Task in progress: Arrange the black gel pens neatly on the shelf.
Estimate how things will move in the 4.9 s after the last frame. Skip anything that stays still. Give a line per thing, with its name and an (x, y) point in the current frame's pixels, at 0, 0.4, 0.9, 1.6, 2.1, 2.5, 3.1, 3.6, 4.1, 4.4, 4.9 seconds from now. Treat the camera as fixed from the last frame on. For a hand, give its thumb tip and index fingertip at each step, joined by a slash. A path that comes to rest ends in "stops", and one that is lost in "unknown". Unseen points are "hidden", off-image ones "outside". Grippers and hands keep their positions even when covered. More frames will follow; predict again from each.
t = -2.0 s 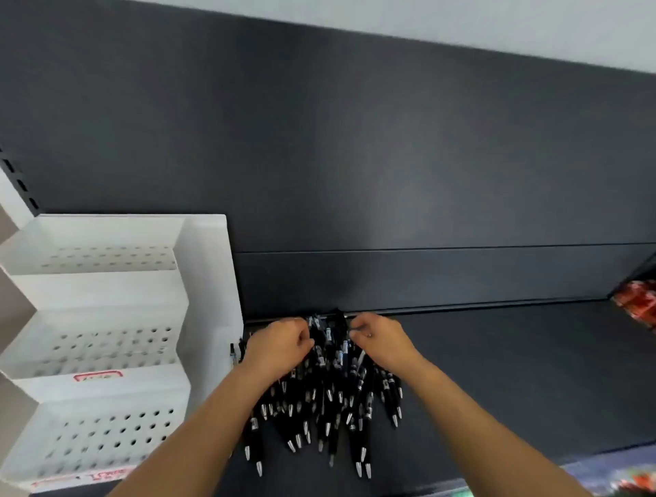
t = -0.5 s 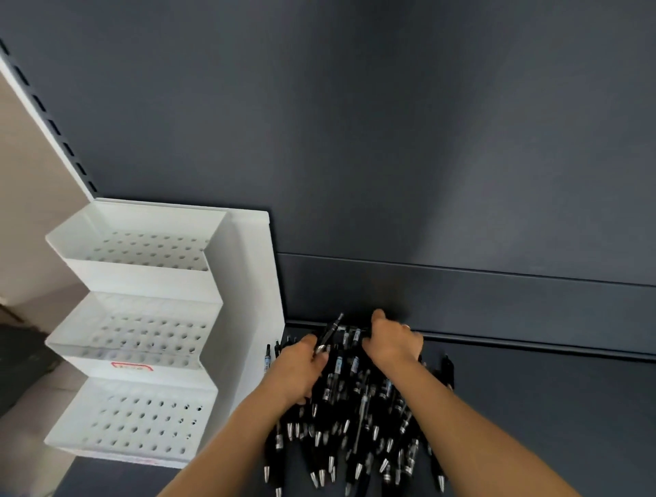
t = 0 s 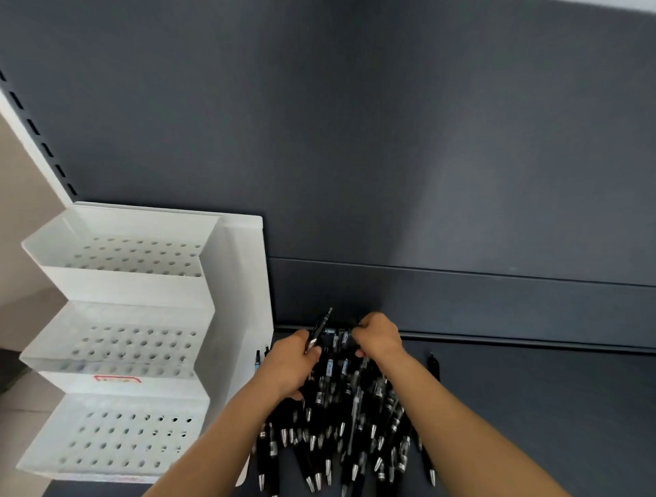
thick black gel pen: (318, 331) (303, 341) (386, 341) (555, 407) (541, 392) (542, 384) stops
pair of slim blue-labelled gel pens: hidden (344, 328) (459, 380) outside (641, 390) outside outside outside stops
left hand: (319, 344)/(314, 353) (304, 356)/(297, 366) (385, 355)/(389, 321) (579, 403)/(562, 387) (571, 392)/(547, 363) (635, 392)/(621, 368) outside/(637, 368) (625, 375)/(604, 359) (466, 382)/(452, 370) (411, 393)/(402, 383) (426, 414)/(415, 396)
right hand: (359, 331)/(358, 333) (339, 334)/(345, 343) (438, 340)/(440, 342) outside (651, 400)/(636, 381) outside outside (645, 359)/(630, 344) (499, 367)/(483, 352) (456, 395)/(437, 380) (447, 396)/(441, 390)

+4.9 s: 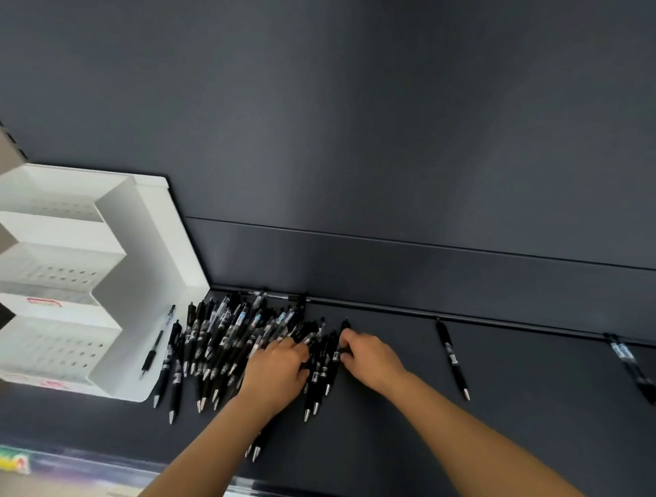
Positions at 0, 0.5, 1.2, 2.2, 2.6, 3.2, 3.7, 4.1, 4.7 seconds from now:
thick black gel pen: (337, 357) (352, 366) (387, 341) (434, 348) stops
thick black gel pen: (325, 374) (325, 374) (314, 374) (415, 337) (429, 348) stops
thick black gel pen: hidden hidden hidden hidden hidden hidden (337, 364) (332, 352) (341, 363)
slim blue-labelled gel pen: hidden hidden hidden hidden hidden (322, 350) (322, 350) (322, 349) (370, 355)
left hand: (309, 361)/(308, 347) (309, 370)/(308, 354) (346, 363)/(345, 354) (425, 366)/(422, 331) (410, 359)/(409, 335) (292, 351)/(295, 345) (289, 351)/(302, 335) (299, 348)/(305, 335) (344, 371)/(347, 354)
right hand: (341, 351)/(342, 347) (323, 364)/(342, 356) (394, 355)/(398, 331) (449, 345)/(447, 344) (432, 332)/(428, 318) (331, 353)/(319, 356) (332, 351)/(330, 351) (315, 354)/(330, 351) (367, 358)/(374, 361)

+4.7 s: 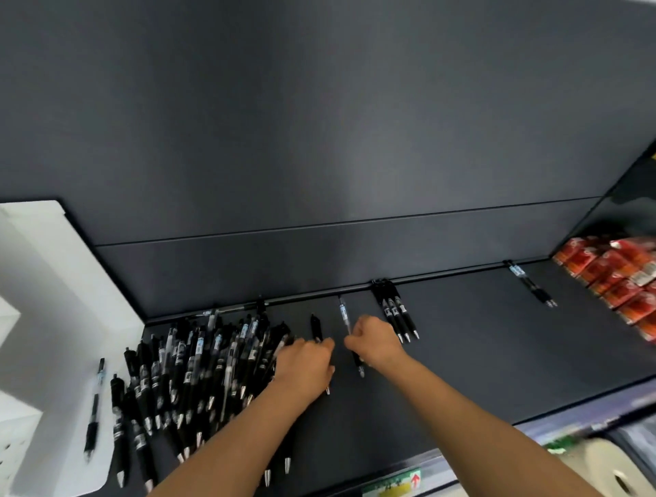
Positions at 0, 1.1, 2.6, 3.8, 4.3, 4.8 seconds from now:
thick black gel pen: (321, 354) (377, 308) hidden (381, 314) stops
slim blue-labelled gel pen: (351, 336) (467, 290) (523, 287) stops
slim blue-labelled gel pen: hidden hidden hidden (281, 351) (276, 347) (290, 338)
left hand: (330, 359)/(326, 343) (441, 296)/(431, 290) (431, 285)/(422, 282) (270, 361)/(269, 345) (279, 383)/(271, 351) (281, 372)/(277, 355)
right hand: (347, 340)/(356, 340) (471, 290)/(469, 290) (441, 270)/(432, 257) (291, 349)/(308, 352) (279, 338)/(287, 347) (302, 314)/(302, 323)

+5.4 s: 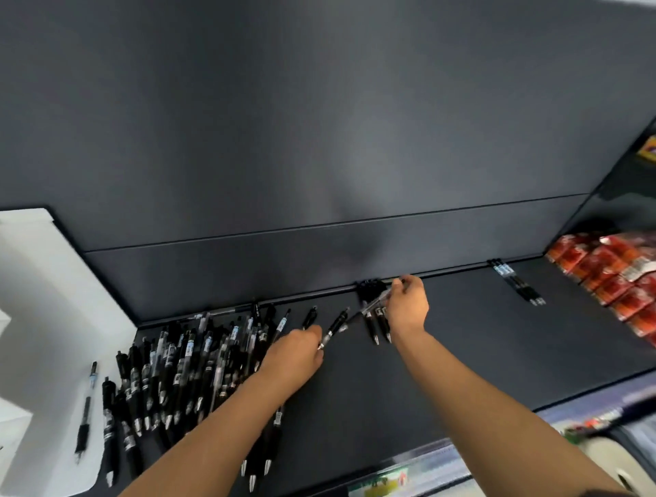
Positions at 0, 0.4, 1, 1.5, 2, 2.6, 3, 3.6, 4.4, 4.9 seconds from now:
slim blue-labelled gel pen: (369, 305) (416, 317) (456, 301) (494, 274) (507, 285) stops
thick black gel pen: (332, 330) (355, 318) (372, 300) (370, 313) stops
thick black gel pen: (305, 324) (306, 332) (306, 332) (306, 332) (306, 332) (306, 332) (304, 335) (316, 329) (311, 342) (344, 323)
slim blue-labelled gel pen: (279, 328) (279, 328) (279, 328) (279, 328) (279, 328) (282, 329) (285, 330) (265, 318) (267, 322) (311, 311)
left hand: (319, 345)/(314, 341) (358, 317)/(352, 313) (412, 291)/(405, 287) (454, 285)/(449, 281) (433, 284)/(427, 281) (306, 317)/(304, 312) (281, 343)/(272, 330) (262, 329)/(255, 326) (262, 334)/(257, 330) (309, 324)/(303, 320)
right hand: (401, 279)/(401, 278) (423, 285)/(427, 275) (447, 274)/(445, 264) (497, 271)/(489, 263) (477, 270)/(470, 266) (333, 318)/(322, 308) (300, 341)/(297, 332) (311, 326)/(299, 300) (300, 333)/(312, 299) (342, 320)/(342, 296)

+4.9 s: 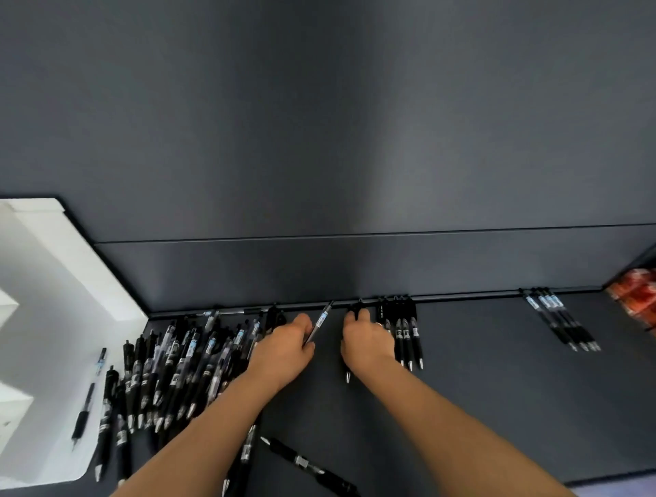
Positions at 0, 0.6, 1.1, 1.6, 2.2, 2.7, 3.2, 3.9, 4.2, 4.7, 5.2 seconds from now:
thick black gel pen: (353, 341) (366, 335) stops
slim blue-labelled gel pen: (318, 325) (375, 318) (515, 324) (533, 316) (546, 320) stops
thick black gel pens held together: hidden hidden hidden hidden hidden (276, 330) (271, 352) (293, 340) (310, 344) (310, 337) (330, 343)
thick black gel pen: hidden hidden hidden hidden hidden (247, 457) (247, 457) (247, 457) (244, 456) (248, 430) (287, 388)
left hand: (312, 341)/(306, 335) (375, 334)/(369, 329) (493, 322)/(486, 317) (489, 320)/(488, 319) (448, 323)/(443, 323) (305, 350)/(301, 346) (252, 373)/(253, 357) (267, 398)/(254, 381) (266, 395)/(250, 379) (264, 393)/(254, 382) (296, 377)/(297, 369)
right hand: (350, 339)/(354, 311) (388, 311)/(392, 328) (519, 312)/(516, 312) (544, 314)/(545, 297) (477, 301)/(471, 289) (333, 334)/(331, 324) (274, 363)/(267, 346) (280, 346)/(289, 332) (290, 350)/(305, 335) (319, 363)/(306, 338) (342, 364)/(340, 354)

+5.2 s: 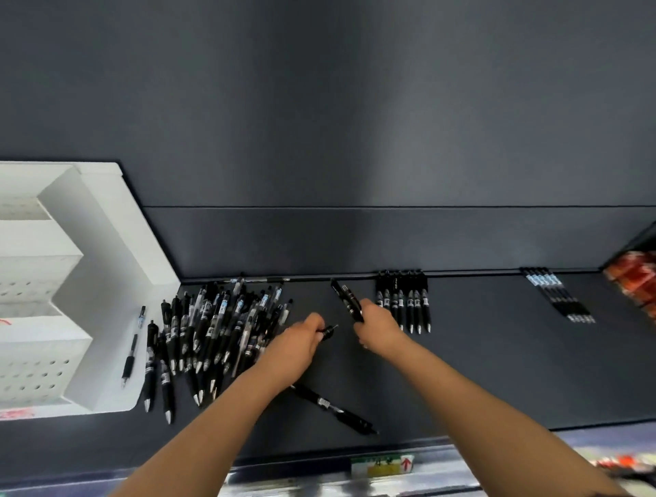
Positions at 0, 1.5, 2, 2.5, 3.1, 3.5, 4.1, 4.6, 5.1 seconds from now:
thick black gel pen: (333, 409) (333, 409) (333, 409) (333, 409) (336, 405) (303, 333) (331, 330) (367, 299) (382, 305)
thick black gel pens held together: (350, 304) (452, 288) (431, 305) stops
thick black gel pen: (313, 340) (389, 301) (393, 302) (386, 304) (377, 306) (377, 306) (377, 306) hidden hidden
thick black gel pen: hidden (273, 372) (273, 372) (273, 372) (273, 372) (273, 372) (281, 369) (334, 322) (366, 309)
left hand: (320, 332)/(320, 327) (389, 302)/(379, 276) (388, 305)/(377, 282) (356, 312)/(354, 306) (279, 332)/(279, 325) (271, 324)/(272, 319) (287, 351)/(279, 344) (338, 305)/(328, 309) (362, 297)/(357, 285)
right hand: (360, 324)/(357, 317) (455, 289)/(454, 294) (435, 291)/(432, 284) (377, 306)/(373, 306) (307, 392)/(315, 379) (301, 336)/(299, 324) (320, 345)/(328, 325) (372, 308)/(366, 298) (387, 293)/(383, 286)

